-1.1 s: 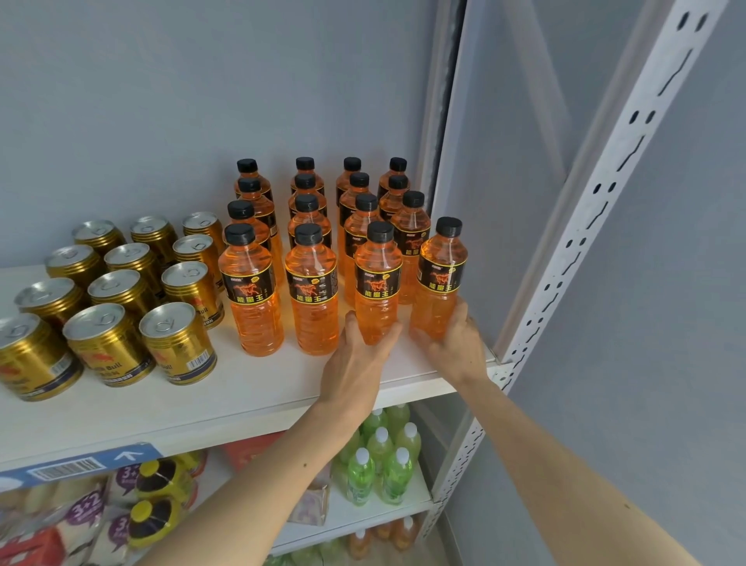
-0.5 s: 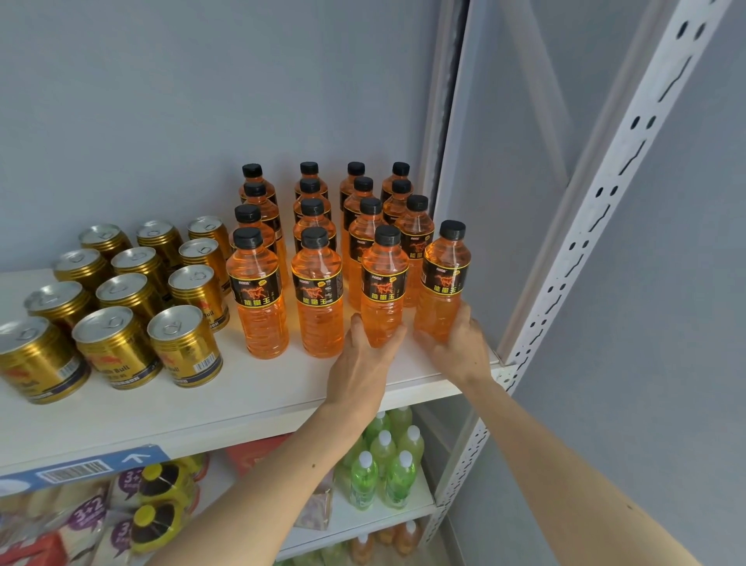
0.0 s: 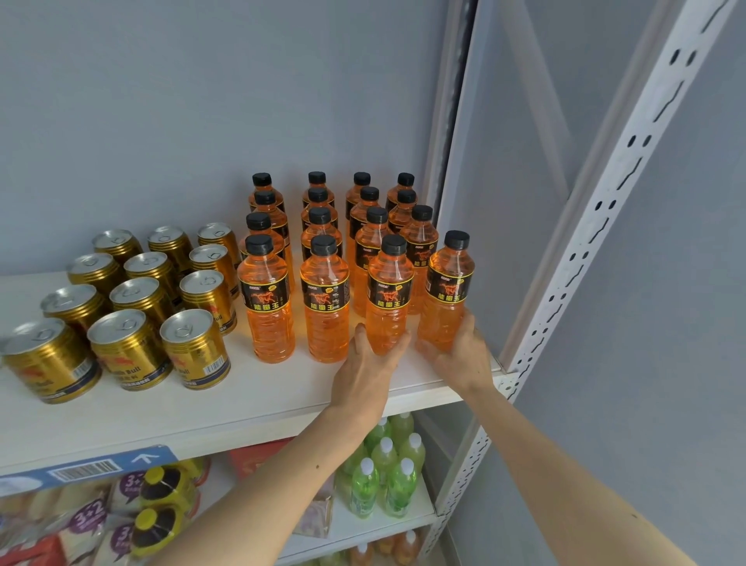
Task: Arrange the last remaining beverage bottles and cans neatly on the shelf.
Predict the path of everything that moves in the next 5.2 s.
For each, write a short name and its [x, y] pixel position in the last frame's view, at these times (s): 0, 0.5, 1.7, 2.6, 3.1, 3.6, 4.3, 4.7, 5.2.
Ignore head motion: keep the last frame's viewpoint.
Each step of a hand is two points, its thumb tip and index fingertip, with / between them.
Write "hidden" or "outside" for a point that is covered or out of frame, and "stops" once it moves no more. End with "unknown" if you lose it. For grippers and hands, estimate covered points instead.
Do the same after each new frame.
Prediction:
left hand: [377, 373]/[403, 322] [340, 381]/[383, 329] [332, 222]/[337, 215] [265, 226]/[275, 219] [251, 217]/[254, 184] [124, 311]/[127, 299] [134, 342]/[118, 326] [119, 325]/[127, 295] [129, 301]/[145, 278]
right hand: [414, 337]/[455, 310] [451, 314]/[484, 282] [367, 222]/[369, 211] [306, 223]/[310, 214] [292, 206]/[298, 193] [162, 278]/[166, 248] [176, 340]/[192, 297] [171, 330]/[191, 288] [183, 296]/[201, 272]

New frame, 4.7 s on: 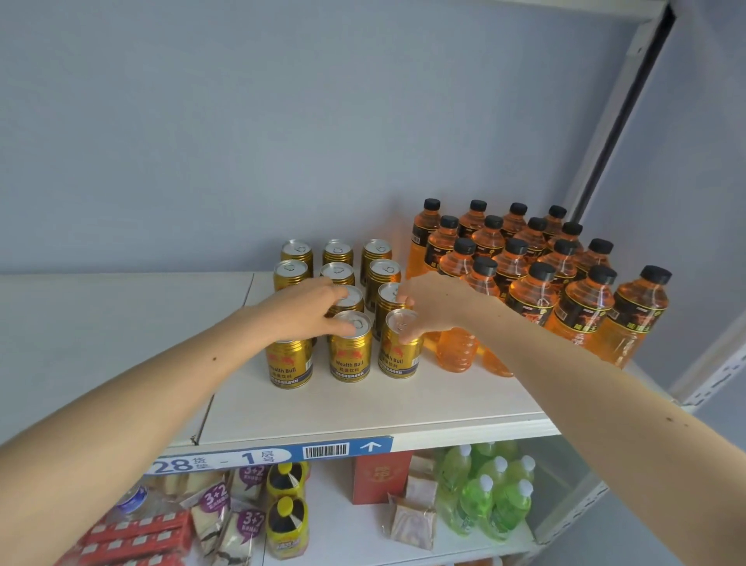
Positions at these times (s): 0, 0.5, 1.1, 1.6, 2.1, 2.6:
left hand: [357, 327]/[348, 300] [344, 306]/[349, 286] [330, 293]/[334, 262] [295, 308]/[310, 295] [296, 297]/[307, 278] [285, 352]/[309, 316]
right hand: [394, 335]/[397, 298] [384, 305]/[394, 284] [374, 290]/[392, 280] [325, 331]/[350, 311] [330, 342]/[344, 309] [344, 345]/[343, 305]

